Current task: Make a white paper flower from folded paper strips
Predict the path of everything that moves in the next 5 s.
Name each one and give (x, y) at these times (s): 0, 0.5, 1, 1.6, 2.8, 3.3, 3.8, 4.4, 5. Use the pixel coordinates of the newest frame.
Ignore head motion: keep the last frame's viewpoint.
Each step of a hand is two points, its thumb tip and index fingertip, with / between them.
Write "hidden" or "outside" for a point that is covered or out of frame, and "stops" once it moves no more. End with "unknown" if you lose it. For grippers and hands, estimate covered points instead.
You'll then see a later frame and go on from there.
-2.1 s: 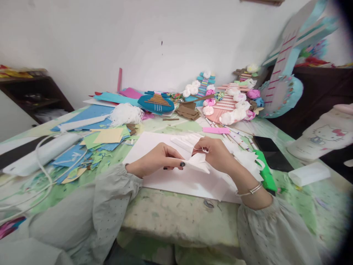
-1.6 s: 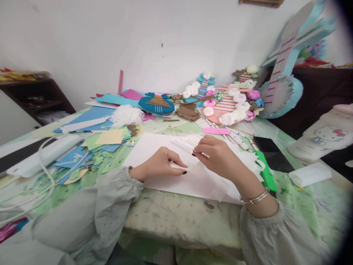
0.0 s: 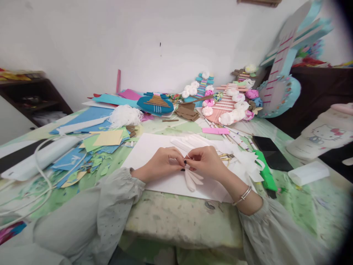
bundle of folded white paper strips: (188, 169) (188, 171) (186, 180) (186, 158) (185, 167) (186, 169) (187, 170) (188, 172) (185, 170)
thin white string: (185, 161) (196, 153) (200, 154) hidden hidden hidden hidden hidden hidden
left hand: (185, 167)/(187, 167) (184, 168)/(187, 164) (183, 173)/(186, 171) (179, 155)/(178, 152) (180, 166)/(184, 166) (181, 165)/(184, 166) (182, 164)/(185, 167) (180, 163)/(185, 159) (182, 160)/(182, 163)
right hand: (188, 161)/(187, 165) (196, 145)/(193, 143) (213, 136)/(214, 143) (189, 149)/(183, 176) (192, 171)/(189, 171) (189, 165)/(186, 168) (184, 159)/(182, 156) (185, 165)/(182, 165) (187, 167)/(182, 166)

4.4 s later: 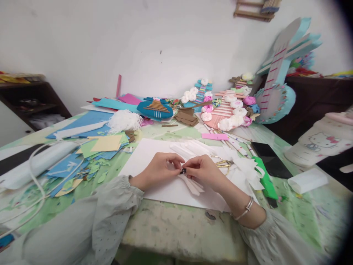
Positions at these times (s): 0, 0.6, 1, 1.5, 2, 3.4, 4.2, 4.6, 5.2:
bundle of folded white paper strips: (188, 179) (186, 177) (181, 178) (185, 172) (184, 174) (187, 168) (186, 168) (186, 161) (183, 167)
left hand: (180, 169)/(185, 165) (182, 167)/(182, 170) (179, 167)/(181, 169) (180, 166)/(184, 169) (180, 168)/(180, 172) (171, 169)/(167, 171) (180, 169)/(185, 166) (162, 155)/(165, 156) (178, 168)/(183, 156)
right hand: (185, 172)/(182, 171) (188, 174)/(182, 172) (185, 170)/(182, 172) (186, 161)/(188, 166) (184, 163)/(183, 168) (200, 164)/(195, 166) (190, 170)/(193, 167) (193, 167)/(194, 167) (192, 174)/(189, 169)

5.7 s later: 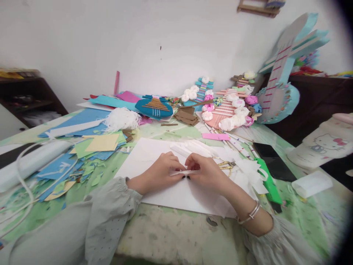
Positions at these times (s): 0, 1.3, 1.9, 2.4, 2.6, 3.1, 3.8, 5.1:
bundle of folded white paper strips: (185, 172) (182, 174) (183, 178) (182, 175) (182, 174) (186, 172) (184, 177) (177, 178)
left hand: (184, 175)/(187, 173) (184, 177)/(185, 174) (182, 174)/(183, 172) (177, 169)/(177, 165) (178, 169)/(180, 171) (181, 165)/(183, 168) (180, 165)/(179, 169) (181, 160)/(177, 166)
right hand: (190, 175)/(187, 169) (189, 178)/(186, 173) (184, 175)/(186, 176) (188, 170)/(186, 172) (188, 170)/(186, 172) (191, 169)/(188, 171) (183, 169)/(189, 171) (181, 170)/(183, 166)

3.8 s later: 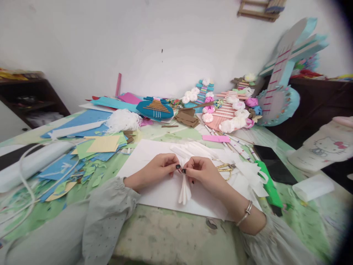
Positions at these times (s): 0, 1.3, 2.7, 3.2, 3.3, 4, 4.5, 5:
bundle of folded white paper strips: (184, 179) (177, 180) (181, 183) (178, 185) (177, 186) (180, 187) (182, 188) (183, 185)
left hand: (180, 166)/(180, 171) (181, 162)/(178, 168) (182, 172)/(185, 171) (183, 170)/(183, 174) (182, 171)/(182, 174) (180, 173)/(182, 175) (180, 175)/(184, 178) (181, 174)/(185, 176)
right hand: (184, 170)/(190, 172) (181, 172)/(184, 168) (184, 172)/(187, 170) (180, 172)/(185, 172) (180, 172)/(185, 172) (183, 177)/(187, 174) (187, 175)/(188, 171) (187, 174)/(189, 170)

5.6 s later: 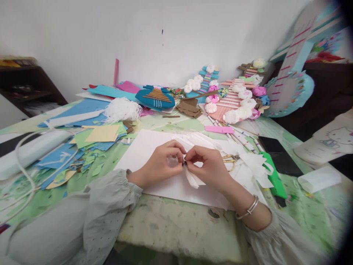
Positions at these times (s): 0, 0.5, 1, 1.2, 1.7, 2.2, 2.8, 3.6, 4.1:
bundle of folded white paper strips: (190, 173) (189, 171) (189, 171) (188, 171) (190, 165) (187, 172) (188, 160) (183, 150) (182, 147)
thin white string: (184, 158) (184, 156) (183, 156) (183, 158) (185, 159) (184, 161) (185, 146) hidden hidden
left hand: (180, 164)/(182, 166) (180, 159)/(186, 160) (180, 159)/(183, 162) (178, 159)/(182, 161) (176, 159)/(179, 161) (177, 163)/(181, 165) (174, 146)/(175, 145) (182, 156)/(186, 148) (179, 153)/(181, 143)
right hand: (190, 164)/(187, 163) (191, 160)/(187, 162) (189, 160)/(186, 163) (190, 161)/(188, 162) (194, 158)/(199, 160) (188, 160)/(191, 158) (197, 151)/(200, 151) (189, 161)/(189, 150) (194, 152)/(188, 154)

